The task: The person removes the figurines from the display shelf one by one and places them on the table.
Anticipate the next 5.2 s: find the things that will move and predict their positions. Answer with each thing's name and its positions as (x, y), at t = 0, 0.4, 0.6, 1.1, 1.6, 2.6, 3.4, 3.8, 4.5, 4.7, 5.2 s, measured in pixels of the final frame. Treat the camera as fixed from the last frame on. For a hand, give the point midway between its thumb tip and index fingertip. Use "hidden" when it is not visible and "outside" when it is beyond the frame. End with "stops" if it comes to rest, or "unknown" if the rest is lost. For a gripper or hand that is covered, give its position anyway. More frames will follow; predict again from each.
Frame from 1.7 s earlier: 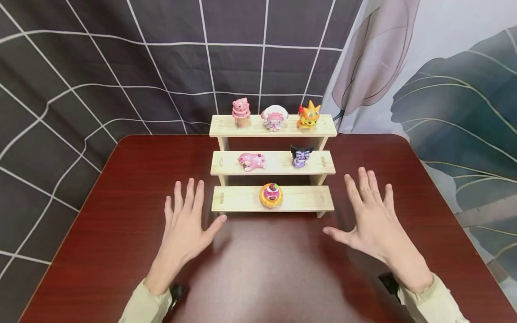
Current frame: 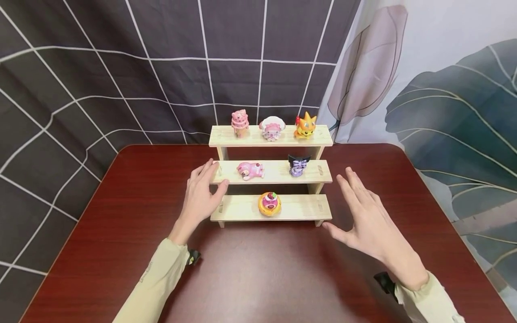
right hand: (335, 202) (335, 198) (335, 194) (337, 178) (338, 157) (324, 127) (314, 125) (312, 126) (312, 128) (312, 129) (318, 130)

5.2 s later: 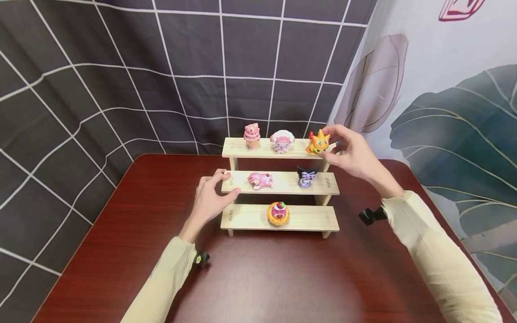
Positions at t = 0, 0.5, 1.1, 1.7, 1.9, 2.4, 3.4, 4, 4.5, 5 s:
orange cat-like figurine with red-tipped tail: (319, 143) (318, 155) (305, 186) (284, 215) (278, 223) (266, 239) (253, 248) (246, 256) (242, 262) (235, 266)
right hand: (325, 144) (324, 157) (311, 192) (291, 220) (284, 228) (271, 243) (258, 252) (251, 260) (244, 268) (238, 270)

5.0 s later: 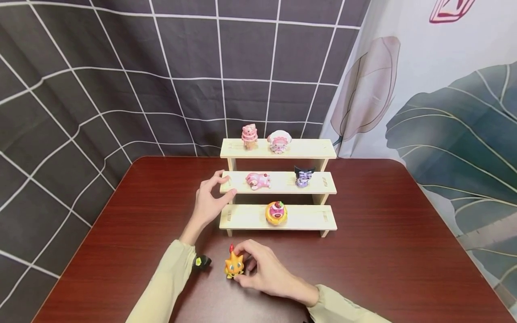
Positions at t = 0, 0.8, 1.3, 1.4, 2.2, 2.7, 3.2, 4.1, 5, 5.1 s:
orange cat-like figurine with red-tipped tail: (234, 265) (228, 269) (226, 270) stops
right hand: (237, 269) (230, 273) (229, 277) (228, 277) (226, 278) (226, 279) (226, 278) (258, 231) (298, 147) (299, 141)

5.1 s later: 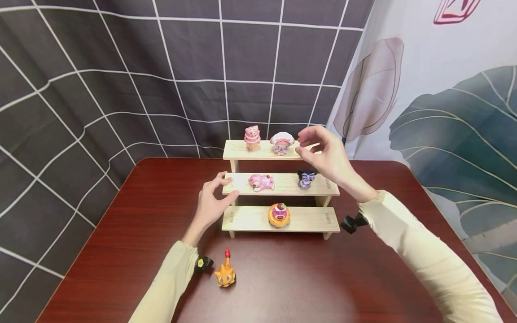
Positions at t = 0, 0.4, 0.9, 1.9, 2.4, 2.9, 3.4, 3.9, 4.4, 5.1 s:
pink and white bonnet figurine: (282, 144) (282, 144) (282, 144) (282, 143) (282, 143) (282, 144) (281, 146) (280, 153) (280, 162) (280, 190)
right hand: (302, 143) (299, 136) (295, 137) (287, 139) (286, 140) (287, 141) (287, 143) (285, 150) (286, 160) (284, 189)

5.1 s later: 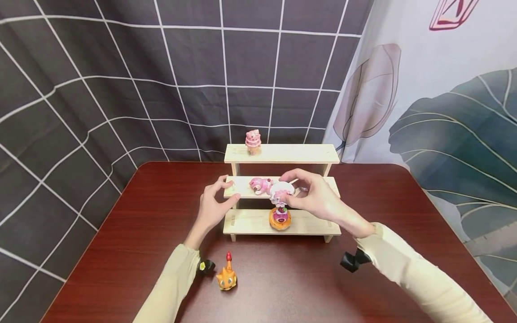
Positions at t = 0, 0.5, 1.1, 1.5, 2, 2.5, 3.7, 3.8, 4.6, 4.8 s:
pink and white bonnet figurine: (281, 193) (278, 218) (271, 240) (266, 251) (262, 260) (260, 267) (255, 276) stops
right hand: (285, 191) (280, 217) (273, 239) (268, 251) (263, 259) (260, 266) (255, 277) stops

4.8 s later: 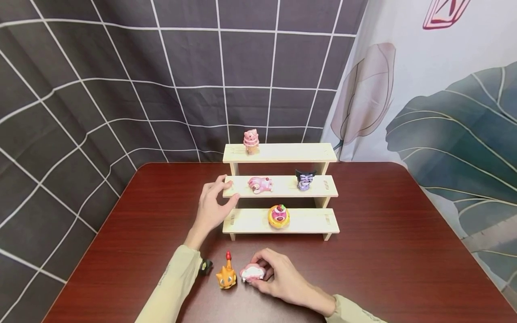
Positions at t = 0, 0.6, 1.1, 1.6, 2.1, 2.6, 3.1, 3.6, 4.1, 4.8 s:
right hand: (254, 276) (255, 276) (254, 278) (261, 264) (270, 240) (275, 198) (274, 168) (274, 156) (268, 144) (262, 137)

